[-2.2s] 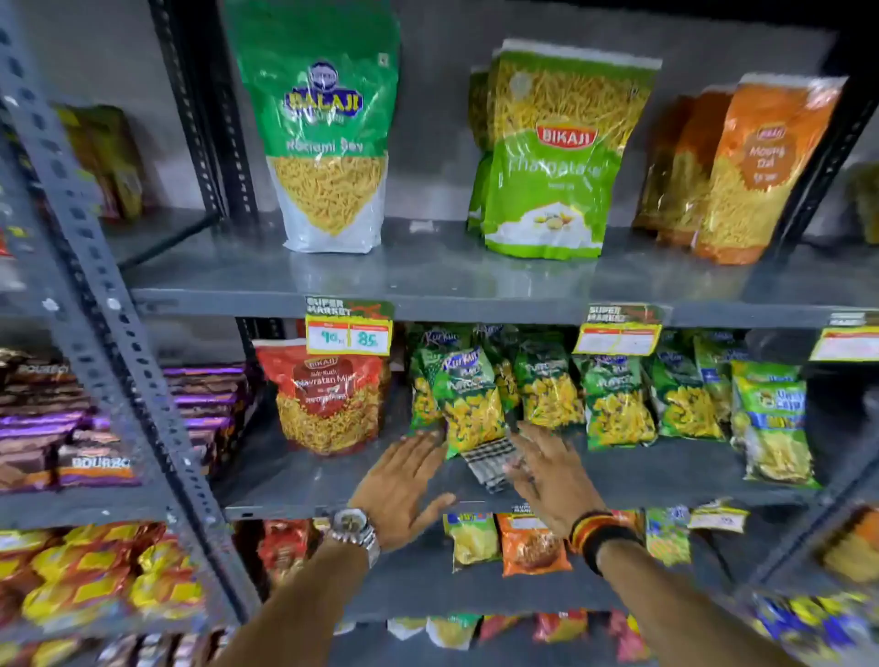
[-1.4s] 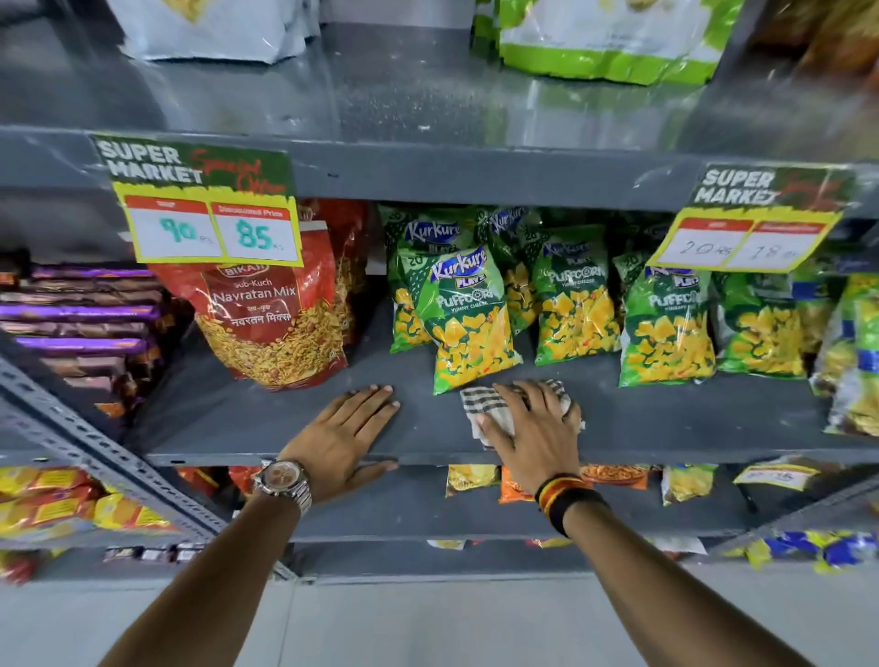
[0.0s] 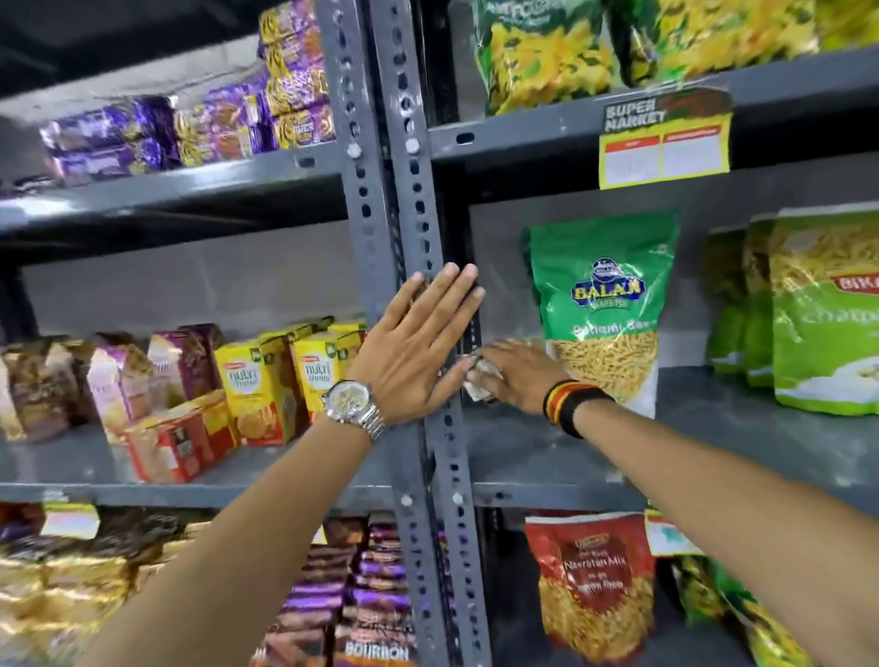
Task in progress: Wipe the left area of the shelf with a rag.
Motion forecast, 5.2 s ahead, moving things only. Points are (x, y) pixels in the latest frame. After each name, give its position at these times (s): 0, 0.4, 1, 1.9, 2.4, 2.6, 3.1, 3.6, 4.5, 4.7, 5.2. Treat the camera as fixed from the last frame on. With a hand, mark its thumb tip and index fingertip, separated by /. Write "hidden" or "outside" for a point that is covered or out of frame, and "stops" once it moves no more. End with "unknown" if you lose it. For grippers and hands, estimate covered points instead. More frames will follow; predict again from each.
checkered rag: (483, 375) (474, 378) (481, 416) (479, 385) (498, 419) (479, 427) (516, 440) (554, 480) (564, 459) (627, 432) (677, 453)
left hand: (469, 353)/(471, 284) (466, 352)/(472, 285) (468, 350)/(475, 285) (467, 350)/(475, 285) (467, 349)/(476, 285) (468, 351)/(475, 287) (467, 352)/(476, 288) (464, 353)/(473, 289) (469, 353)/(476, 288) (469, 352)/(476, 287) (507, 406)/(506, 343)
right hand: (473, 374)/(477, 361) (470, 373)/(479, 371) (473, 416)/(469, 406) (486, 383)/(472, 378) (504, 410)/(485, 410) (483, 421)/(462, 422) (528, 428)/(501, 430) (562, 459)/(532, 462) (576, 446)/(545, 455) (631, 414)/(598, 419) (680, 433)/(647, 441)

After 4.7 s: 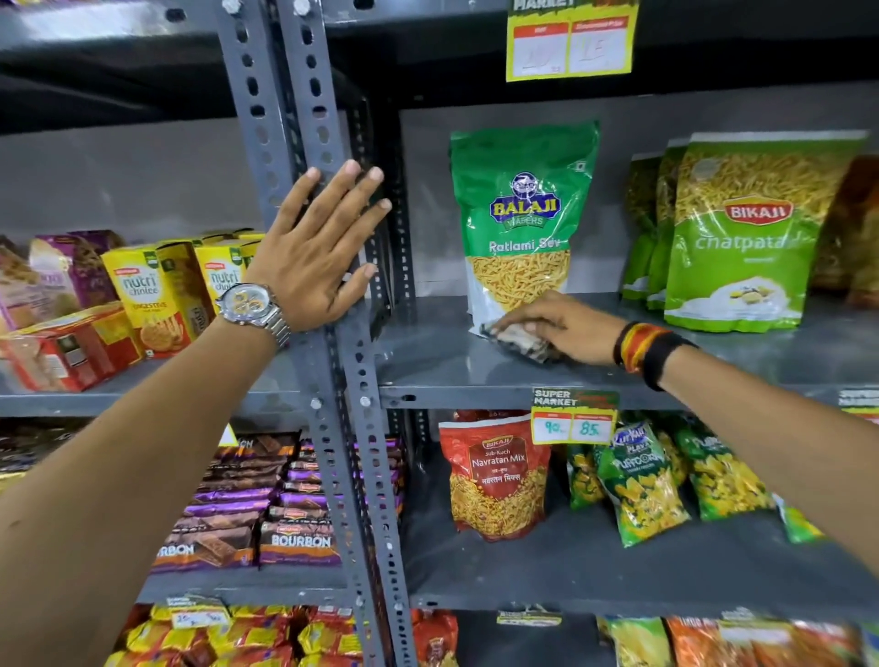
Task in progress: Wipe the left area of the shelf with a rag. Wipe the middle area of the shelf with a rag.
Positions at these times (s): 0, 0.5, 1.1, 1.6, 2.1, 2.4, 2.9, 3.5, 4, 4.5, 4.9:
checkered rag: (523, 341) (560, 357) (604, 359) (662, 352) (599, 291) (575, 294) (567, 303) (596, 327) (610, 326) (651, 331) (668, 336)
left hand: (372, 256)/(379, 188) (408, 311)/(411, 250) (513, 400)/(503, 349) (535, 399)/(524, 345) (588, 405)/(580, 343) (587, 403)/(576, 343) (591, 404)/(582, 344) (592, 406)/(583, 344) (592, 405)/(571, 344) stops
right hand: (529, 325)/(500, 329) (565, 340)/(538, 348) (613, 337)/(581, 342) (676, 336)/(642, 338) (611, 278)/(589, 279) (584, 279)/(564, 285) (574, 298)/(557, 297) (605, 317)/(579, 321) (618, 315)/(597, 321) (657, 316)/(629, 319) (680, 322)/(652, 325)

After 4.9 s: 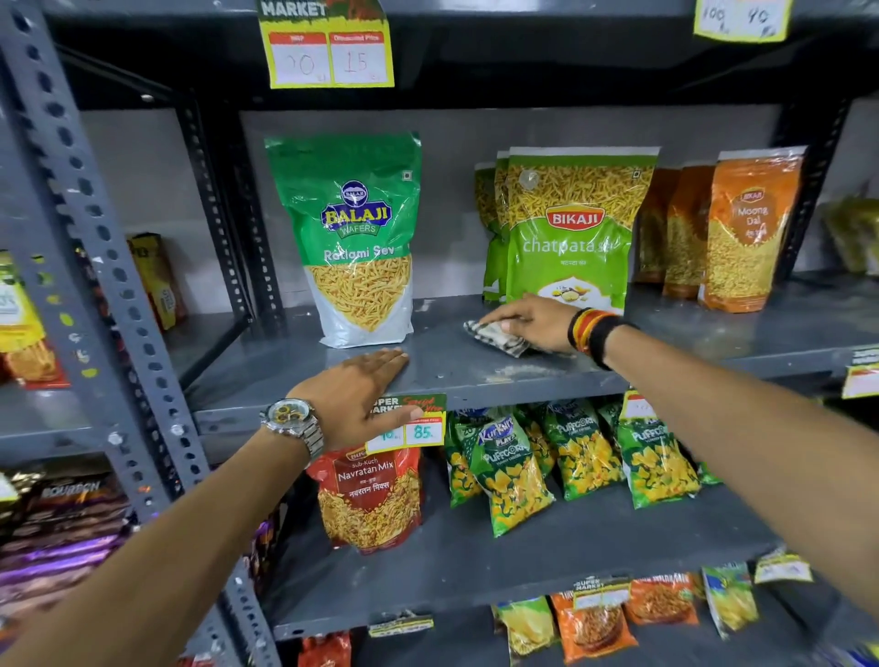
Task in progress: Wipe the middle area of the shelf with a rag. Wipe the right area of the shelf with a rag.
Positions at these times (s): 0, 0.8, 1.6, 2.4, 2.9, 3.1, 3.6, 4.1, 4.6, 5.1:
checkered rag: (497, 336) (506, 353) (597, 325) (616, 329) (609, 324) (594, 328) (684, 325) (713, 297) (601, 280) (600, 291)
left hand: (418, 409)/(407, 350) (417, 408)/(404, 350) (568, 388)/(524, 334) (569, 394)/(532, 341) (567, 393)/(533, 341) (570, 395)/(533, 342) (637, 384)/(592, 332) (676, 383)/(640, 329) (673, 380)/(652, 319) (675, 385)/(648, 325)
right hand: (505, 322)/(485, 326) (518, 340)/(494, 343) (614, 311)/(585, 318) (627, 315)/(603, 324) (617, 309)/(595, 318) (601, 315)/(579, 324) (693, 307)/(662, 313) (727, 283)/(699, 281) (611, 283)/(599, 277) (601, 286)/(588, 290)

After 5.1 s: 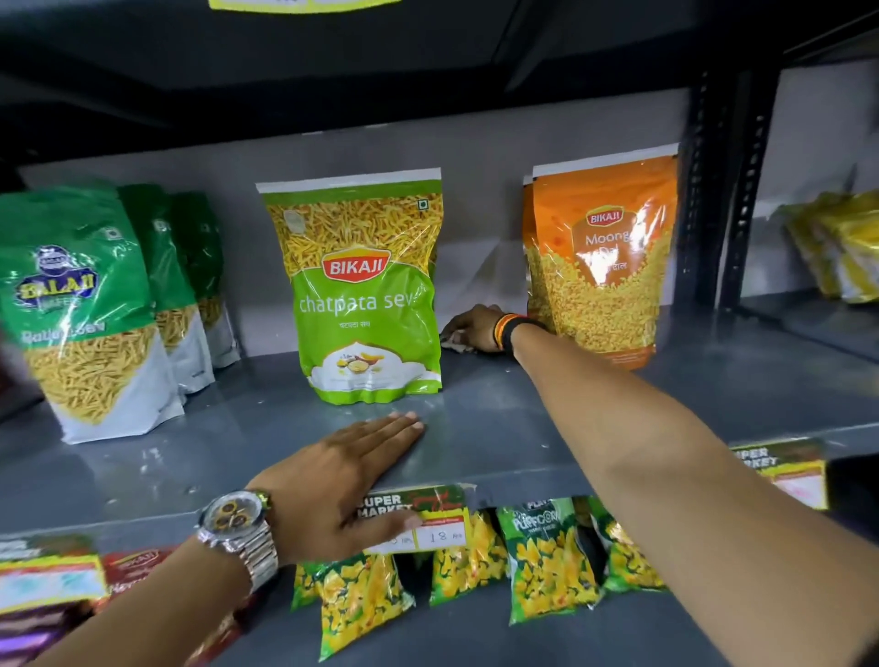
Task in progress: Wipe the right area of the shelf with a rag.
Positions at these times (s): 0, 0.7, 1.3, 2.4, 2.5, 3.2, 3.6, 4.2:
checkered rag: (457, 340) (481, 379) (448, 384) (603, 407) (585, 440) (639, 380) (726, 396) (754, 326)
left hand: (416, 513)/(419, 411) (415, 509)/(419, 415) (413, 513)/(417, 416) (411, 528)/(412, 418) (416, 526)/(414, 418) (608, 495)/(549, 400) (618, 501)/(551, 398) (740, 464)/(676, 380)
right hand: (455, 335)/(446, 338) (481, 369)/(465, 374) (455, 365)/(430, 372) (611, 395)/(577, 401) (603, 422)/(567, 426) (646, 365)/(610, 371) (736, 372)/(694, 378) (765, 307)/(736, 315)

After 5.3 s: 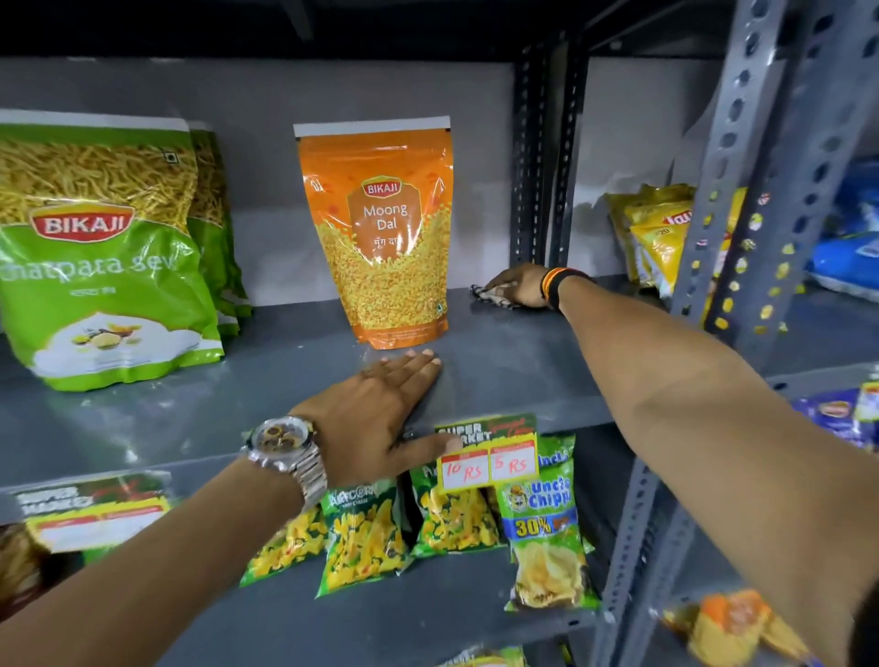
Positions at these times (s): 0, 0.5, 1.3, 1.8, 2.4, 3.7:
checkered rag: (494, 294) (520, 326) (531, 351) (520, 345) (477, 327) (359, 637)
left hand: (455, 437)/(440, 349) (440, 446)/(421, 359) (392, 448)/(386, 359) (394, 445)/(387, 357) (390, 451)/(389, 360) outside/(270, 620)
right hand: (498, 289)/(489, 291) (518, 320)/(500, 315) (542, 336)/(515, 334) (530, 332)/(501, 332) (490, 317)/(466, 322) (377, 620)/(344, 607)

